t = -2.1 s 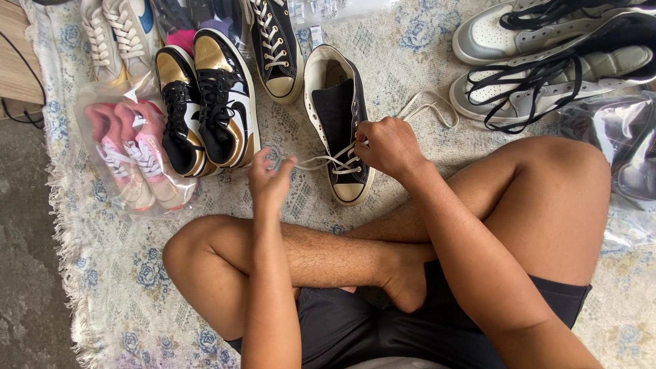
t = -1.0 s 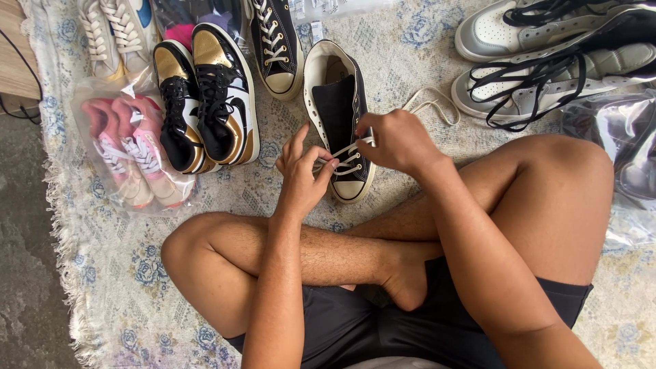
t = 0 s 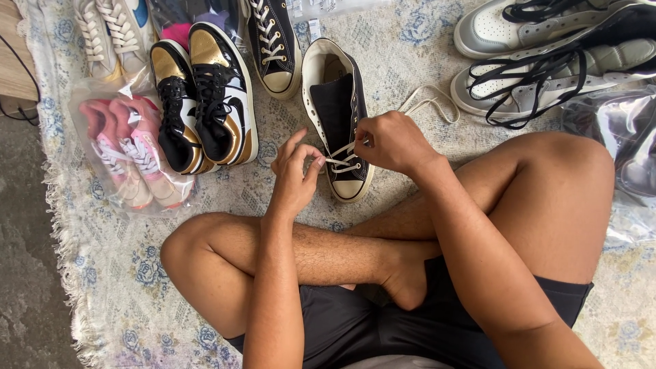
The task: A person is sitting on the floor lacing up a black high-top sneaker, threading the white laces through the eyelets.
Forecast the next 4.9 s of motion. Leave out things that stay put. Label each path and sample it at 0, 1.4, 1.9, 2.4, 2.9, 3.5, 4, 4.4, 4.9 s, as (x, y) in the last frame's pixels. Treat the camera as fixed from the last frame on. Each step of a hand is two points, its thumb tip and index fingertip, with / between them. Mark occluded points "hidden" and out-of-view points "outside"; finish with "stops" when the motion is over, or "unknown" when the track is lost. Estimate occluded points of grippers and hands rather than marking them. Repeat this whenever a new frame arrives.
black high-top sneaker: (338, 120) (338, 120) (338, 120) (342, 119) (342, 118) (337, 128) (343, 170) (343, 170) (351, 158)
white shoelace: (346, 151) (364, 145) (365, 145) (359, 142) (360, 146) (351, 160) (337, 196) (355, 215) (356, 183)
left hand: (322, 157)/(320, 160) (328, 165)/(327, 165) (329, 167)/(328, 164) (340, 164)/(342, 147) (343, 162)/(342, 139) (353, 167)/(350, 164) (316, 194)/(329, 202) (301, 226)/(317, 219) (338, 186)/(324, 166)
right hand: (359, 144)/(364, 144) (400, 107)/(396, 108) (390, 142)/(392, 148) (375, 129)/(368, 133) (386, 132)/(385, 144) (366, 162)/(361, 169) (324, 264)/(312, 261) (289, 294)/(300, 281) (365, 191)/(370, 175)

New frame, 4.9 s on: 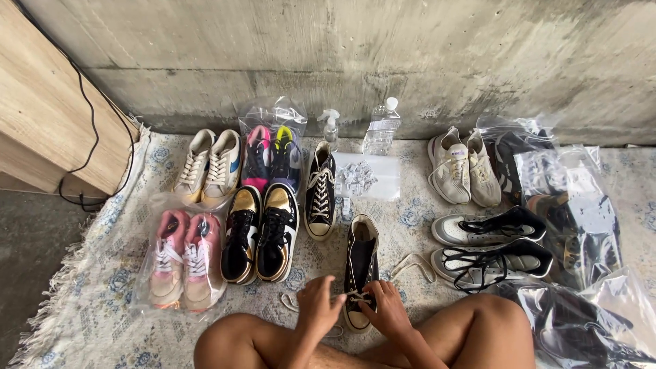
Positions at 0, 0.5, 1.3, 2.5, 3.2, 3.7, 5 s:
left hand: (343, 295)/(333, 278) (349, 293)/(347, 293) (350, 291)/(348, 290) (351, 294)/(355, 291) (356, 293)/(356, 280) (352, 289)/(351, 295) (352, 294)/(356, 293)
right hand: (361, 304)/(367, 290) (364, 302)/(364, 300) (370, 281)/(363, 279) (355, 289)/(356, 297) (360, 292)/(359, 295) (355, 296)/(355, 303) (359, 291)/(360, 293)

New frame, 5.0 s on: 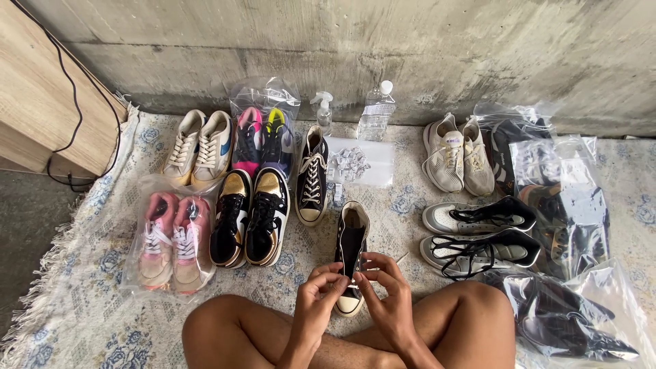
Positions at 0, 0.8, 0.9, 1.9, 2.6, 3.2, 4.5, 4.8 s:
white shoelace: (352, 283) (358, 281) (358, 282) (364, 289) (356, 292) (364, 276) (351, 266) (348, 261)
left hand: (346, 283)/(350, 283) (358, 286)/(355, 285) (359, 287)/(355, 285) (363, 296)/(358, 294) (348, 309)/(377, 282) (367, 271)/(371, 264) (322, 266)/(323, 260) (319, 271)/(319, 268)
right hand: (354, 280)/(355, 283) (364, 283)/(356, 289) (364, 283)/(356, 285) (372, 284)/(360, 284) (371, 288)/(366, 290) (369, 287)/(363, 297) (383, 272)/(371, 285) (392, 257)/(378, 269)

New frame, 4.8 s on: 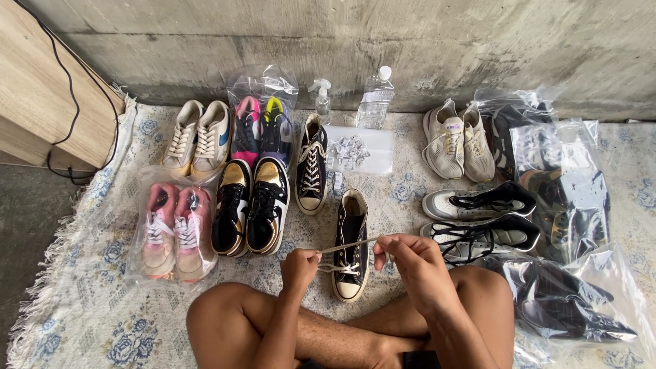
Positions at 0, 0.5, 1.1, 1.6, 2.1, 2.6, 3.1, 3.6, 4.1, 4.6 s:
white shoelace: (344, 247) (343, 249) (354, 237) (366, 283) (367, 290) (366, 289) (367, 300) (355, 282) (355, 273) (356, 271)
left hand: (316, 258)/(317, 255) (314, 262)/(315, 265) (319, 254)/(320, 251) (365, 287)/(373, 280) (383, 312)/(396, 310) (386, 315)/(395, 311) (366, 304)/(379, 292) (341, 279)/(357, 259) (357, 266)/(339, 268) (351, 265)/(347, 269)
right hand: (387, 240)/(373, 252) (384, 239)/(371, 248) (422, 218)/(411, 228) (385, 252)/(376, 255) (342, 276)/(350, 293) (349, 268)/(348, 281) (352, 271)/(355, 288) (357, 272)/(356, 289) (349, 284)/(367, 302) (358, 282)/(367, 297)

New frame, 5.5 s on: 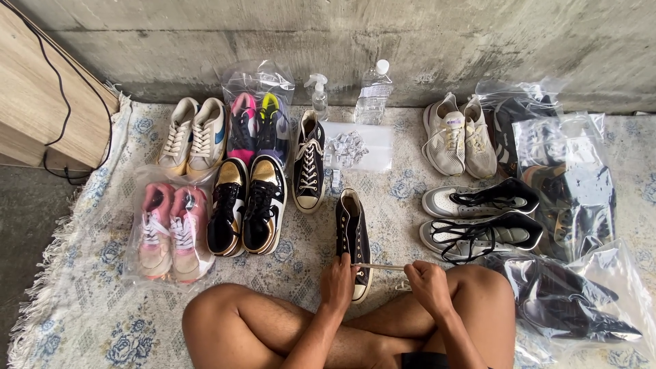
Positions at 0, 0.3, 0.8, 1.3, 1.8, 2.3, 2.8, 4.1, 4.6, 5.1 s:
black high-top sneaker: (353, 243) (352, 242) (350, 244) (347, 251) (353, 270) (353, 264) (351, 248) (349, 238) (351, 239) (354, 240)
white shoelace: (379, 268) (363, 273) (353, 271) (367, 275) (378, 294) (368, 292) (372, 280) (354, 250) (341, 247) (313, 252)
left hand: (354, 268)/(347, 260) (353, 266)/(346, 263) (349, 262)/(346, 266) (355, 273)/(352, 270) (377, 285)/(378, 276) (373, 280)/(370, 276) (371, 272)/(368, 277) (348, 256)/(355, 258) (318, 246)/(329, 256) (245, 240)/(253, 242)
right hand: (410, 268)/(417, 286) (367, 281)/(372, 297) (354, 284)/(362, 301) (377, 283)/(385, 295) (386, 300)/(393, 319) (377, 312)/(388, 331) (381, 283)/(378, 298) (350, 270)/(351, 265) (348, 259)/(349, 255) (353, 256)/(352, 254)

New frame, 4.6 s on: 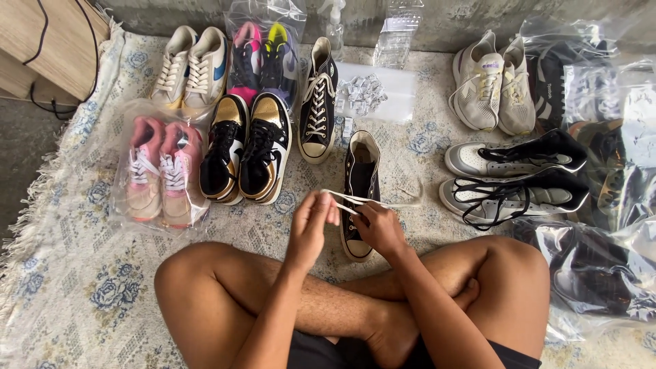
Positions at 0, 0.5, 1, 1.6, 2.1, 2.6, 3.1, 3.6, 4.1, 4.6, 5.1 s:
white shoelace: (348, 200) (318, 205) (327, 214) (335, 208) (367, 196) (377, 201) (354, 203) (355, 200) (355, 203) (371, 202) (360, 216)
left hand: (324, 195)/(335, 207) (245, 188)/(254, 191) (360, 230)/(355, 224) (371, 214)/(366, 216) (367, 225)/(365, 229) (371, 224)/(367, 211) (382, 223)/(382, 215) (374, 213)/(371, 207) (373, 215)/(376, 217) (369, 240)/(374, 240) (326, 244)/(333, 244)
right hand: (355, 216)/(357, 212) (361, 211)/(360, 209) (363, 207)/(361, 206) (371, 201)/(368, 202) (399, 187)/(392, 193) (418, 183)/(410, 196) (379, 198)/(373, 209) (371, 202)/(366, 204) (369, 207)/(364, 208) (393, 197)/(387, 202) (396, 196)/(391, 200)

